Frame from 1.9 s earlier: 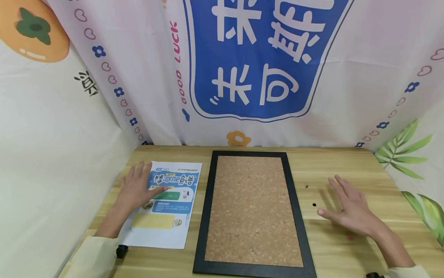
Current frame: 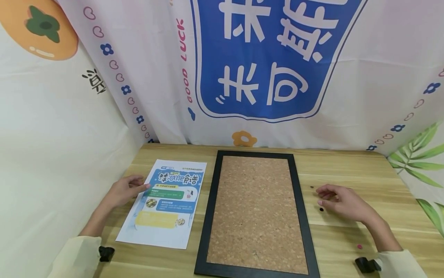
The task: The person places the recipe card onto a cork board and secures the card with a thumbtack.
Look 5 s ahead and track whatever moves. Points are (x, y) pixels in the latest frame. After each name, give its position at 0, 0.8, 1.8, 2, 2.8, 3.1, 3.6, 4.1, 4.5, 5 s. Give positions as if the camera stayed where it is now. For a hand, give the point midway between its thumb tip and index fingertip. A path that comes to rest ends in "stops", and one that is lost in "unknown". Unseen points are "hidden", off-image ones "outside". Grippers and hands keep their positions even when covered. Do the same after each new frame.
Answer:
printed recipe card: (168, 202) (169, 200) (167, 189) (168, 183) (193, 164) (207, 172) (219, 183) (233, 195) (240, 198) (246, 202)
black thumbtack: (322, 209) (322, 209) (322, 209) (322, 209) (321, 209) (320, 210) (321, 210) (319, 208) (315, 207) (312, 205)
left hand: (141, 181) (141, 184) (134, 172) (135, 167) (158, 152) (173, 158) (187, 167) (201, 176) (208, 180) (213, 181)
right hand: (309, 197) (312, 207) (313, 210) (312, 210) (312, 209) (312, 209) (313, 209) (311, 207) (308, 206) (304, 204)

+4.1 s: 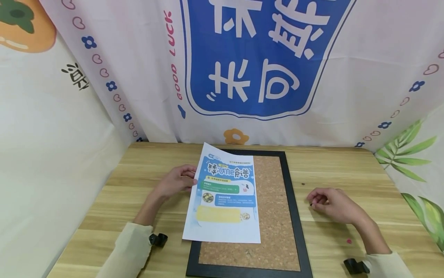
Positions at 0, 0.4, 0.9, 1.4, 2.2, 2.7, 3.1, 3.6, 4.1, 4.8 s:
printed recipe card: (225, 194) (232, 197) (239, 200) (244, 201) (250, 202) stops
black thumbtack: (310, 205) (307, 204) (303, 202) (298, 200) (287, 196) (276, 192) (263, 189) (256, 184) (247, 177) (240, 171)
left hand: (192, 176) (199, 179) (205, 181) (211, 181) (216, 183) (214, 183) stops
right hand: (303, 204) (299, 203) (295, 201) (291, 198) (280, 195) (268, 190) (256, 187) (249, 182) (240, 176) (233, 169)

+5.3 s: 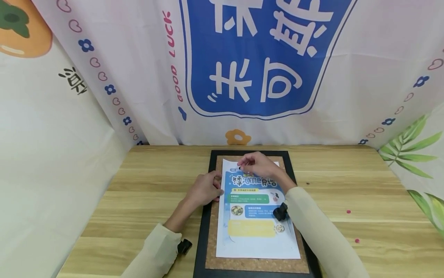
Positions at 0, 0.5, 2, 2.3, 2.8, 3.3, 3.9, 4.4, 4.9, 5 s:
black thumbtack: (239, 168) (237, 167) (229, 164) stops
right hand: (233, 167) (231, 166) (221, 163) (222, 162) (222, 162) (223, 162) (222, 162) (222, 161) (228, 162) (230, 163)

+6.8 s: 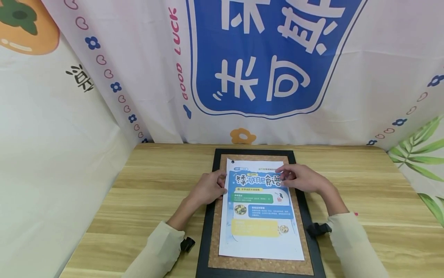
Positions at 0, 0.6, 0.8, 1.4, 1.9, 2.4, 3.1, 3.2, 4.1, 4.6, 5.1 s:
purple thumbtack: (314, 184) (314, 184) (314, 184) (314, 184) (313, 183) (312, 183) (311, 185) (311, 185) (307, 185) (307, 185) (304, 179)
right hand: (272, 178) (284, 178) (292, 177) (308, 180) (305, 181) (305, 184) (304, 187) (304, 187) (301, 187) (301, 186) (298, 180)

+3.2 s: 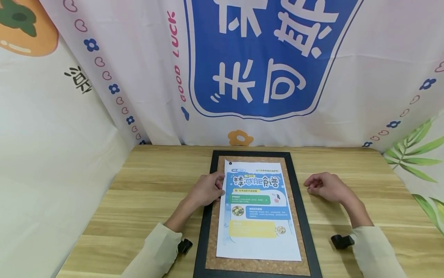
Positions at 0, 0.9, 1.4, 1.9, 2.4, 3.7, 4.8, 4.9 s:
purple thumbtack: (307, 186) (304, 186) (304, 186) (301, 180) (296, 176) (283, 167) (275, 165) (275, 164)
right hand: (300, 189) (298, 188) (298, 188) (295, 181) (289, 177) (276, 168) (268, 165) (268, 164)

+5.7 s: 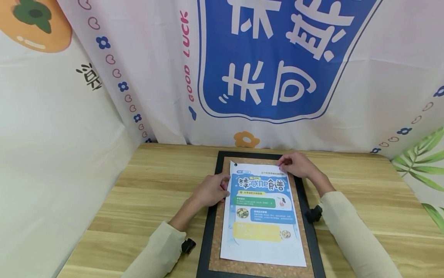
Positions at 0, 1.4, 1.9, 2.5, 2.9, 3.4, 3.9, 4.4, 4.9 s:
right hand: (272, 166) (273, 166) (273, 166) (279, 171) (290, 179) (298, 184) (310, 184) (327, 193) (339, 205)

